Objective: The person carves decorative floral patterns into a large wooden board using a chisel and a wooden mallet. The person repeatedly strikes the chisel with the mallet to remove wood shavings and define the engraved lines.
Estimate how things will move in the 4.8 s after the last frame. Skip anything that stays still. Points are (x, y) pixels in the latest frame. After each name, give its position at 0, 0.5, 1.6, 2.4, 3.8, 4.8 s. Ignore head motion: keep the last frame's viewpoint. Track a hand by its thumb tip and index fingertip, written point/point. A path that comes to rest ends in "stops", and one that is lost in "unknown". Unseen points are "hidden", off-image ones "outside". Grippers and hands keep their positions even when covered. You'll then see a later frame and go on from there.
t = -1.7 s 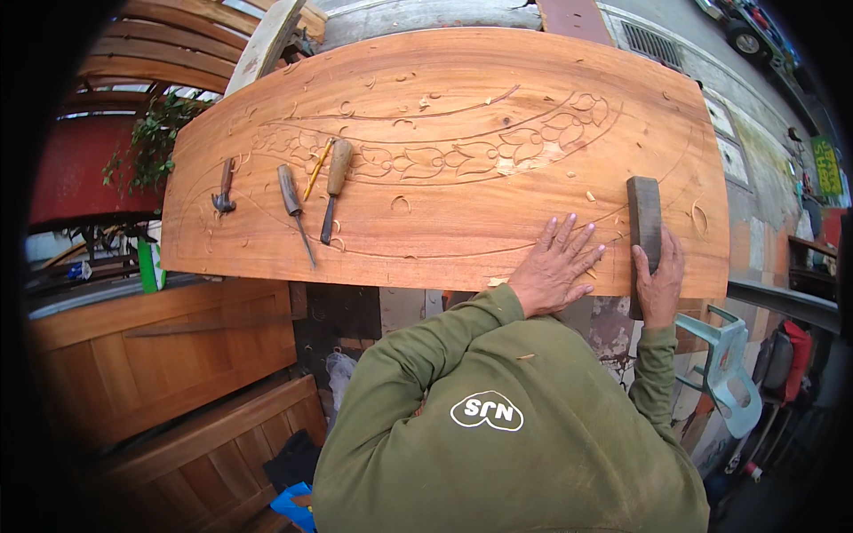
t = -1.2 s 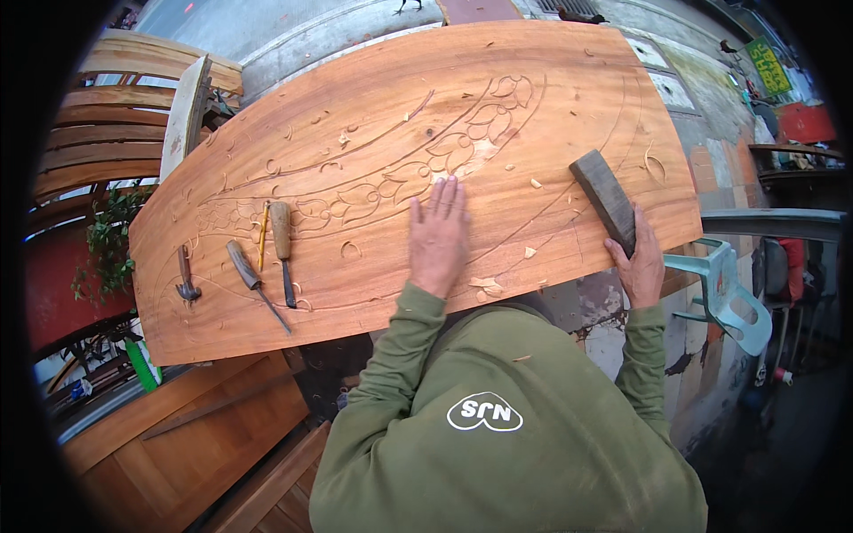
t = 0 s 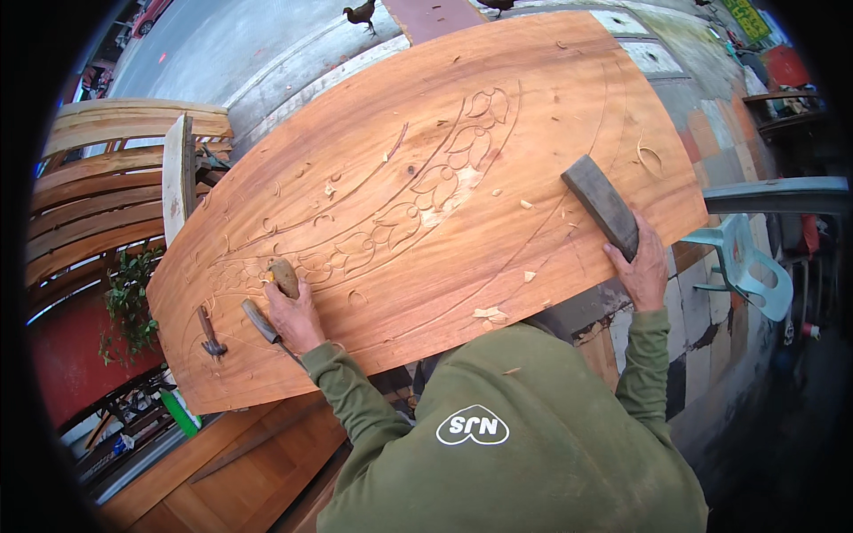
wide chisel with thick wooden handle: (289, 288) (477, 209) (560, 131) (453, 64) (429, 51) (433, 64)
dark wooden block mallet: (604, 208) (604, 208) (642, 180) (647, 175) hidden (325, 22)
left hand: (301, 280)/(278, 279) (514, 211)/(491, 180) (599, 148)/(578, 105) (425, 44)/(404, 56) (424, 30)/(415, 42) (419, 48)/(409, 60)
right hand: (610, 248)/(638, 209) (610, 250)/(639, 220) (630, 221)/(636, 201) (636, 213)/(639, 199) outside (390, 1)/(350, 6)

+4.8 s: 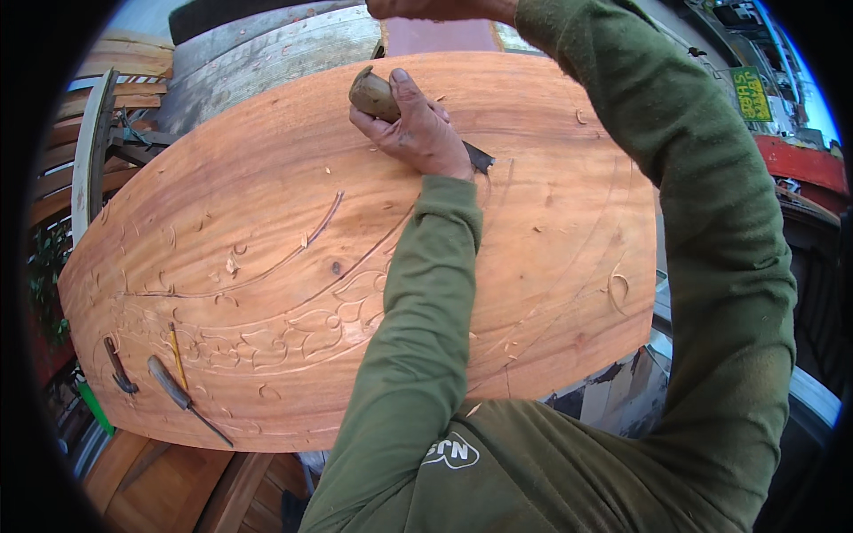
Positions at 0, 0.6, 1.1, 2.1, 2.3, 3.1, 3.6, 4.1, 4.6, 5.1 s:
wide chisel with thick wooden handle: (414, 120) (429, 113) (474, 181) (343, 335) (346, 344) (349, 342) (348, 351) (347, 358) stops
dark wooden block mallet: (260, 8) (355, 8) (614, 223) (587, 278) stops
left hand: (401, 76)/(381, 85) (421, 66)/(397, 76) (496, 179)/(471, 165) (392, 338)/(378, 309) (399, 343)/(372, 320) (399, 350)/(372, 325) (394, 362)/(369, 339) (400, 372)/(385, 361) (440, 392)/(450, 379) (441, 396)/(450, 381)
right hand: outside (447, 1)/outside (588, 270)/(632, 217) (573, 305)/(618, 276) (576, 303)/(618, 274) (579, 299)/(622, 274) (579, 301)/(621, 274) (582, 300)/(629, 275) (580, 299)/(623, 273) (588, 297)/(626, 274)

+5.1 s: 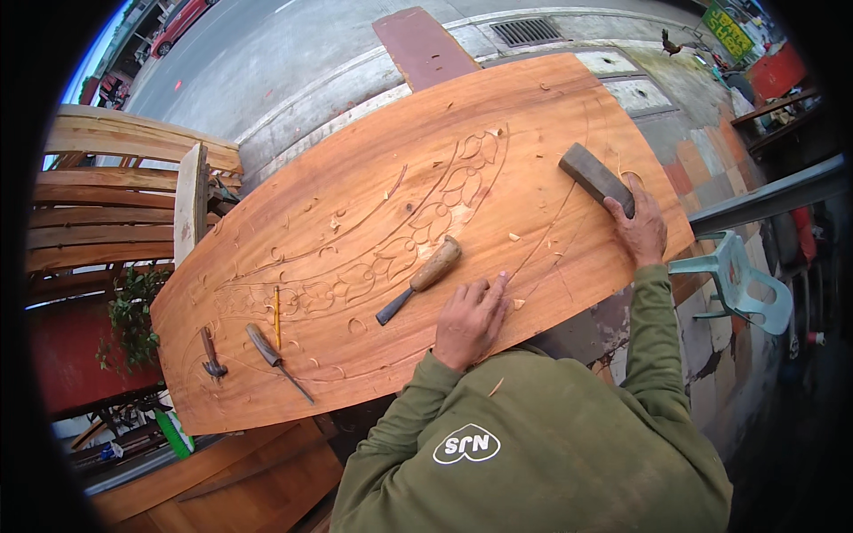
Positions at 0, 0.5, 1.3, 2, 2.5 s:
left hand: (507, 303)/(506, 272) (500, 301)/(500, 271) (495, 298)/(495, 270) (343, 279)/(322, 265) (333, 277)/(307, 268)
right hand: (607, 201)/(631, 175) (613, 199)/(637, 175) (613, 197)/(635, 178) (607, 202)/(629, 179) (627, 298)/(643, 257)

